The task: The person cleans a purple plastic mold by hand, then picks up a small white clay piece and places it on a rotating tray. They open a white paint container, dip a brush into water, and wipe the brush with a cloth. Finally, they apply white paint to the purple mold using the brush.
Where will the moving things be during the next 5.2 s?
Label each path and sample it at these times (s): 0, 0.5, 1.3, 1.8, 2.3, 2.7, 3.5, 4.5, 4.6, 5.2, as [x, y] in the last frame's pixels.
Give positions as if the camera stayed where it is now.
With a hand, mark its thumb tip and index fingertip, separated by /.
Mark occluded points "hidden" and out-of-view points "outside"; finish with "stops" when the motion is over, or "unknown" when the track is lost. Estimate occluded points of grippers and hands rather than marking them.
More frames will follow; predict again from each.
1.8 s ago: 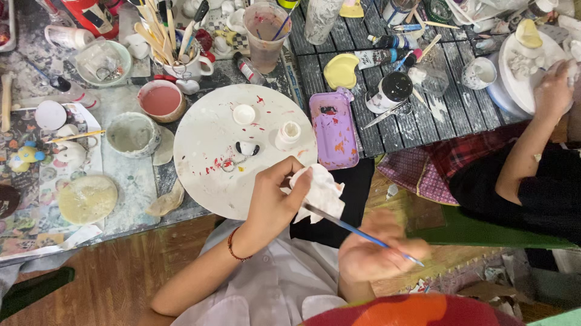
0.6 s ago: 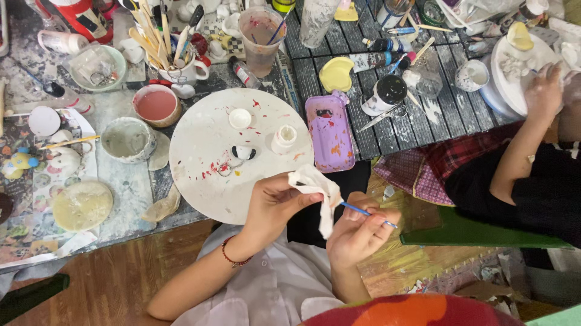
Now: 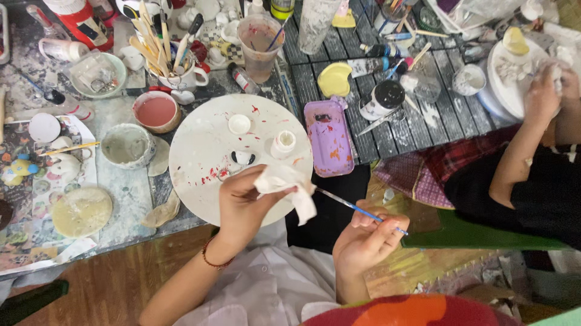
blue-handled paintbrush: [356, 208] [355, 212] [357, 210] [371, 218] [338, 218] [362, 201] [386, 192] [358, 139] [355, 145] [406, 161]
stained white tissue: [289, 186] [318, 203] [317, 209] [306, 196] [285, 176] [301, 201] [243, 106] [294, 98] [293, 99] [275, 93]
purple plastic tray: [329, 138] [329, 138] [329, 138] [329, 138] [329, 138] [329, 138] [329, 138] [329, 138] [326, 134] [346, 123]
left hand: [287, 190]/[287, 178] [315, 217]/[322, 200] [315, 200]/[329, 198] [312, 194]/[317, 183] [298, 175]/[297, 164] [309, 191]/[313, 190] [246, 102]/[246, 95] [304, 95]/[308, 93] [303, 95]/[310, 90] [268, 114]/[270, 87]
right hand: [397, 223]/[381, 222] [384, 229]/[376, 225] [387, 223]/[378, 215] [397, 231]/[392, 221] [347, 242]/[354, 228] [396, 208]/[382, 205] [414, 194]/[395, 189] [348, 148]/[359, 147] [348, 154]/[358, 155] [382, 153]/[384, 157]

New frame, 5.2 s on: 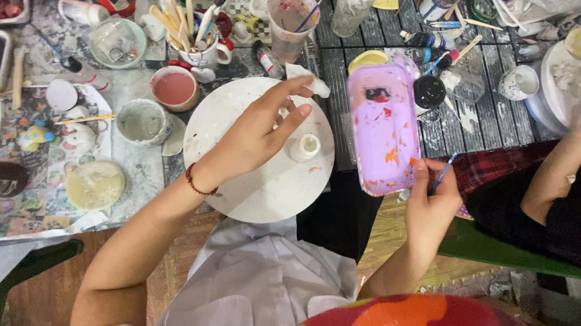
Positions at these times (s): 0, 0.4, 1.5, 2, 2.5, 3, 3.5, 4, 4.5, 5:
blue-handled paintbrush: [443, 174] [336, 179] [248, 142] [328, 142] [331, 160] [319, 131] [343, 123] [357, 228] [331, 210] [356, 187]
purple plastic tray: [385, 127] [253, 165] [225, 189] [244, 195] [253, 190] [276, 188] [298, 184] stops
small black-and-white clay piece: hidden hidden [255, 146] [309, 118] [314, 149] [305, 130] stops
small white paint bottle: [306, 148] [306, 148] [306, 148] [306, 148] [306, 148] [306, 148] [271, 100] [289, 156] [298, 162] [299, 163]
left hand: [307, 111]/[311, 80] [201, 126]/[212, 102] [178, 161]/[193, 143] [194, 174]/[208, 154] [207, 171]/[204, 154] [226, 161]/[223, 143] [277, 112]/[265, 82] [286, 170]/[289, 139] [288, 177]/[300, 148] [290, 178]/[300, 149]
right hand: [418, 163]/[419, 166] [316, 178]/[317, 172] [254, 154]/[263, 142] [305, 134]/[325, 122] [313, 158]/[325, 148] [295, 148]/[315, 112] [330, 122]/[318, 120] [361, 238]/[364, 220] [317, 200]/[327, 191] [357, 181]/[350, 179]

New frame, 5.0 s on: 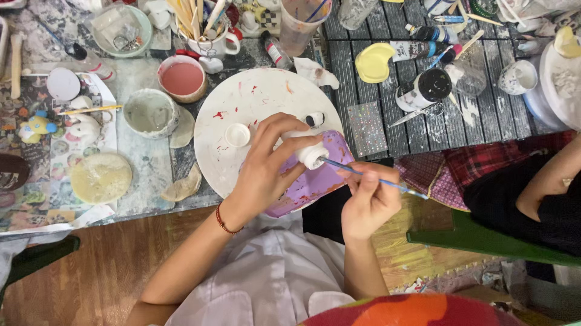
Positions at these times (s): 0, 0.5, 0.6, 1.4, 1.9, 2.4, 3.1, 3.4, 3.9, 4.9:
blue-handled paintbrush: [370, 177] [386, 186] [380, 190] [354, 203] [348, 209] [358, 214] [342, 193] [346, 182] [373, 186] [350, 203]
small white paint bottle: [310, 153] [292, 139] [288, 139] [292, 140] [292, 140] [294, 143] [301, 149] [302, 150] [297, 145] [294, 142]
left hand: [303, 169]/[316, 138] [293, 153]/[294, 122] [294, 153]/[291, 121] [297, 153]/[295, 121] [296, 152]/[296, 121] [296, 155]/[297, 125] [296, 164]/[309, 137] [296, 165]/[311, 138] [293, 159]/[304, 133] [291, 156]/[299, 127]
right hand: [372, 171]/[364, 169] [410, 184]/[393, 185] [401, 189]/[391, 189] [359, 201]/[363, 201] [349, 212]/[357, 210] [360, 220]/[370, 214] [329, 187]/[342, 183] [335, 172]/[345, 173] [388, 186]/[384, 187] [355, 203]/[360, 202]

